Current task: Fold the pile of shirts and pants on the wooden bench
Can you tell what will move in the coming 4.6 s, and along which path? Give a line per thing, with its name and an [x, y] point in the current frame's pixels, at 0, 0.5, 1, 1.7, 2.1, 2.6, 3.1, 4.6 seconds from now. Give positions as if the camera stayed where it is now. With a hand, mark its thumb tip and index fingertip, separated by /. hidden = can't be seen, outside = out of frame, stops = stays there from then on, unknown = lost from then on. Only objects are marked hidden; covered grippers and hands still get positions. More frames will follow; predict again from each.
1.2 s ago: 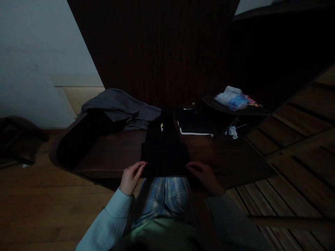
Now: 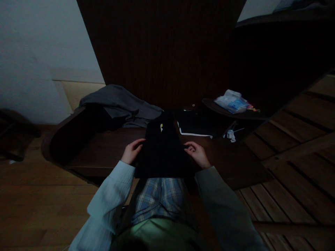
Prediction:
left hand: [143, 146]/[145, 141] [145, 145]/[144, 145] [145, 141]/[143, 142] [145, 140]/[146, 136] [143, 164]/[140, 149] [147, 175]/[145, 161] [144, 179]/[140, 174] [153, 121]/[154, 117]
right hand: [185, 149]/[184, 146] [184, 149]/[185, 148] [184, 143]/[187, 142] [186, 144]/[183, 141] [192, 162]/[191, 153] [191, 169]/[193, 153] [193, 175]/[191, 172] [174, 147]/[171, 142]

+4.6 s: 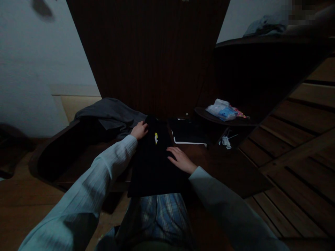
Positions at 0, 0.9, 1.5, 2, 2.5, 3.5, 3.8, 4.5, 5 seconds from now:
black T-shirt with white lettering: [156, 158] [156, 158] [156, 159] [157, 155] [157, 156] [159, 164] [157, 165] [158, 169] [156, 157]
left hand: [147, 131]/[148, 127] [141, 144]/[139, 148] [140, 157]/[135, 155] [142, 152]/[143, 145] [146, 144]/[149, 142] [140, 159]/[155, 154] [139, 169]/[146, 167] [138, 189]/[143, 185] [136, 167]/[144, 161]
right hand: [168, 157]/[165, 152] [173, 152]/[172, 152] [178, 160]/[182, 158] [175, 150]/[174, 144] unknown

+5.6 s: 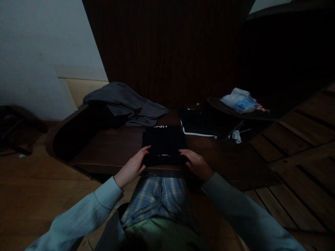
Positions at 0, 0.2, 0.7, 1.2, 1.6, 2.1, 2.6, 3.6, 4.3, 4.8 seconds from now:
left hand: [146, 163]/[151, 154] [145, 162]/[152, 154] [144, 159]/[149, 157] [143, 163]/[150, 162] [155, 163]/[155, 160] [141, 165]/[151, 158] [146, 168]/[153, 160] [141, 141]/[142, 140] [145, 149]/[144, 153] [147, 154]/[145, 157]
right hand: [188, 161]/[179, 157] [189, 160]/[181, 158] [192, 158]/[184, 155] [190, 164]/[185, 163] [179, 164]/[175, 157] [191, 165]/[181, 163] [189, 174]/[186, 179] [172, 120]/[170, 116] [183, 148]/[184, 149] [183, 155]/[184, 147]

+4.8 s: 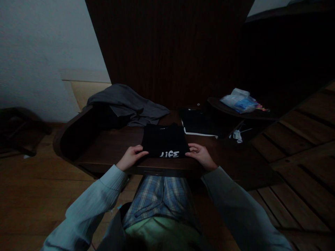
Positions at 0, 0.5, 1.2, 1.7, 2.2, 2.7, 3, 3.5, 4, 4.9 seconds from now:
left hand: [149, 153]/[147, 156] [149, 160]/[144, 155] [146, 160]/[150, 160] [146, 152]/[143, 154] [141, 157]/[142, 158] [139, 159]/[137, 160] [144, 155]/[141, 160] [145, 148]/[142, 148] [144, 149]/[138, 147] [145, 137]/[141, 135]
right hand: [184, 155]/[185, 147] [183, 160]/[186, 153] [184, 158]/[185, 157] [186, 154]/[186, 156] [185, 160]/[186, 159] [190, 159]/[189, 161] [187, 149]/[188, 155] [182, 151]/[185, 150] [180, 154]/[184, 149] [179, 141]/[177, 137]

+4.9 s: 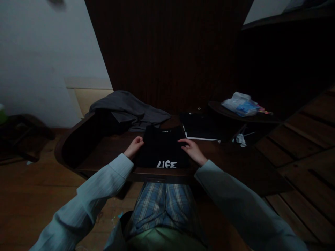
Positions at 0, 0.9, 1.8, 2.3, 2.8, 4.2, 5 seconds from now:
left hand: [146, 143]/[142, 141] [145, 150]/[143, 147] [146, 142]/[143, 143] [146, 141]/[139, 141] [149, 136]/[146, 134] [144, 159]/[148, 149] [144, 160]/[141, 150]
right hand: [181, 147]/[178, 142] [184, 153]/[185, 146] [184, 146]/[185, 143] [182, 145]/[189, 142] [182, 140]/[181, 138] [187, 162]/[184, 152] [191, 158]/[195, 155]

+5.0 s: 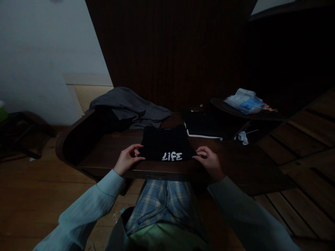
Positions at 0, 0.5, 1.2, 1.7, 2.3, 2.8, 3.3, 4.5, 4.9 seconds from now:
black T-shirt with white lettering: [166, 144] [166, 143] [166, 146] [166, 146] [165, 144] [165, 145] [165, 145] [165, 148] [166, 151]
left hand: [145, 157]/[142, 147] [139, 155]/[141, 147] [142, 150]/[141, 142] [146, 149]/[146, 141] [142, 145]/[138, 141] [141, 150]/[140, 138] [142, 145]/[139, 140] [148, 145]/[150, 138] [152, 149]/[150, 139]
right hand: [192, 155]/[197, 152] [194, 155]/[193, 149] [193, 152]/[192, 146] [189, 148]/[188, 142] [189, 148]/[192, 141] [191, 154]/[189, 141] [189, 148]/[189, 140] [183, 140]/[187, 135] [180, 147]/[182, 145]

